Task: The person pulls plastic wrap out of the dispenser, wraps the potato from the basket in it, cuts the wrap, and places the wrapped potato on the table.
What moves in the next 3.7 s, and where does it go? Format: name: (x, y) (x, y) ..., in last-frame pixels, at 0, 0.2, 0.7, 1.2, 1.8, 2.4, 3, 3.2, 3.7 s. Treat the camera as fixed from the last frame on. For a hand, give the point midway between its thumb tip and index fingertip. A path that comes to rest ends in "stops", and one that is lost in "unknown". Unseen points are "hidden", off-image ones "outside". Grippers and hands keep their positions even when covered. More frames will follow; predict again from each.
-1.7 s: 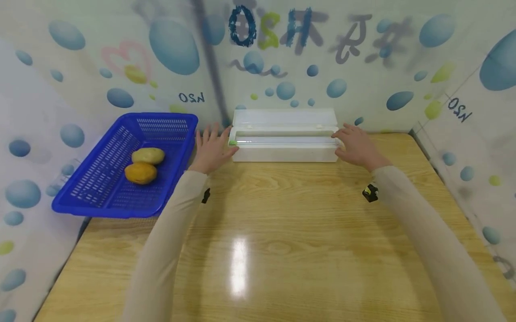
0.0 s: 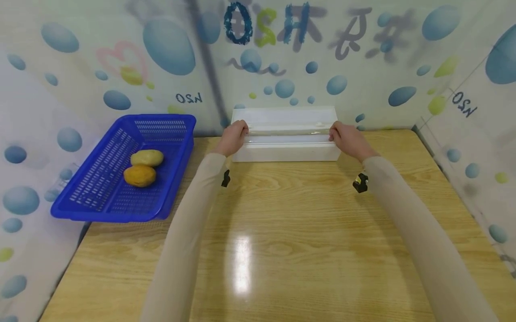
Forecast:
clear plastic wrap: (288, 137) (289, 137) (287, 136) (284, 134) (285, 127) (285, 119) (286, 107) (286, 102) (286, 93)
left hand: (243, 131) (244, 131) (242, 133) (239, 125) (237, 110) (234, 92) (230, 70) (229, 61) (224, 37)
right hand: (327, 133) (325, 133) (326, 132) (326, 122) (330, 109) (333, 93) (340, 73) (342, 63) (350, 37)

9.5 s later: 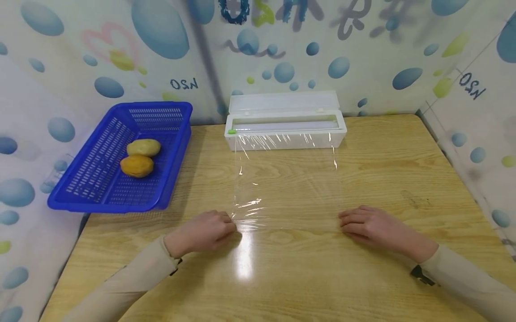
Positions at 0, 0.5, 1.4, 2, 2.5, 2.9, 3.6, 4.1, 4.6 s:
orange-yellow potato: (137, 166) (137, 166) (137, 166) (137, 166) (139, 171) (139, 171) (140, 148) (165, 140) (211, 152)
left hand: (226, 236) (221, 236) (185, 166) (151, 141) (142, 165) (145, 164) (144, 143) (173, 142) (216, 153)
right hand: (340, 233) (340, 235) (335, 226) (333, 226) stops

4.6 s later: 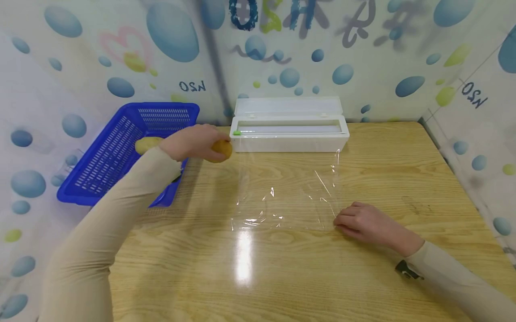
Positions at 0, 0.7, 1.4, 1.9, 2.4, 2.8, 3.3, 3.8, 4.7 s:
clear plastic wrap: (287, 184) (291, 185) (290, 200) (289, 201) (290, 201) (290, 201) (290, 200) (290, 200) (289, 179)
orange-yellow potato: (218, 149) (267, 175) (289, 186) stops
left hand: (221, 152) (273, 176) (293, 186) (292, 186) (294, 188) (294, 189) (291, 189) (295, 187) (254, 215)
right hand: (331, 227) (333, 227) (334, 227) (334, 226) (333, 226) (332, 226) (330, 225) (330, 225) (333, 215)

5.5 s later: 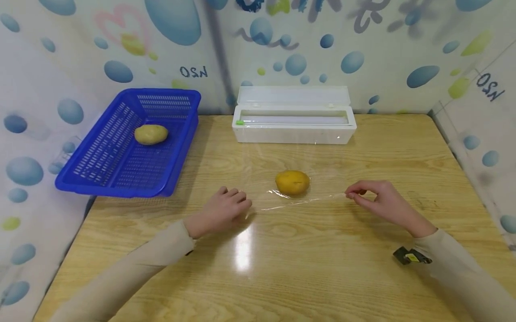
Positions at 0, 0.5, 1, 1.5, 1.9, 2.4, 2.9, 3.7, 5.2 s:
left hand: (239, 211) (232, 197) (225, 193) (229, 188) (236, 178) (234, 177) (235, 175) (239, 177) (248, 186)
right hand: (344, 195) (349, 188) (346, 183) (348, 180) (344, 172) (342, 169) (342, 171) (335, 176) (326, 189)

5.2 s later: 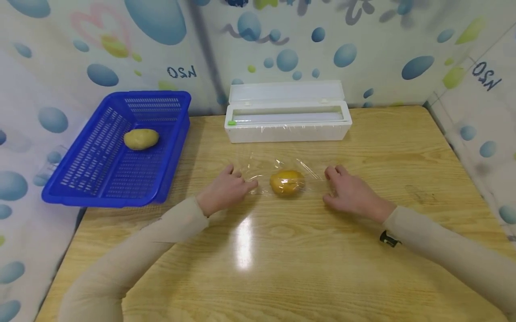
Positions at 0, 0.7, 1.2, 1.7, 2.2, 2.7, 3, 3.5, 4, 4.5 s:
clear plastic wrap: (288, 163) (287, 161) (287, 160) (288, 162) (288, 160) (288, 158) (288, 157) (288, 155) (288, 153) (288, 150)
orange-yellow potato: (287, 182) (287, 182) (287, 182) (287, 182) (288, 182) (287, 181) (284, 179) (286, 176) (287, 170) (287, 164)
left hand: (243, 188) (250, 191) (254, 192) (260, 188) (279, 176) (279, 173) (277, 170) (277, 168) (278, 174) (275, 162)
right hand: (323, 187) (315, 191) (313, 188) (311, 186) (291, 176) (291, 176) (289, 179) (288, 179) (291, 172) (293, 166)

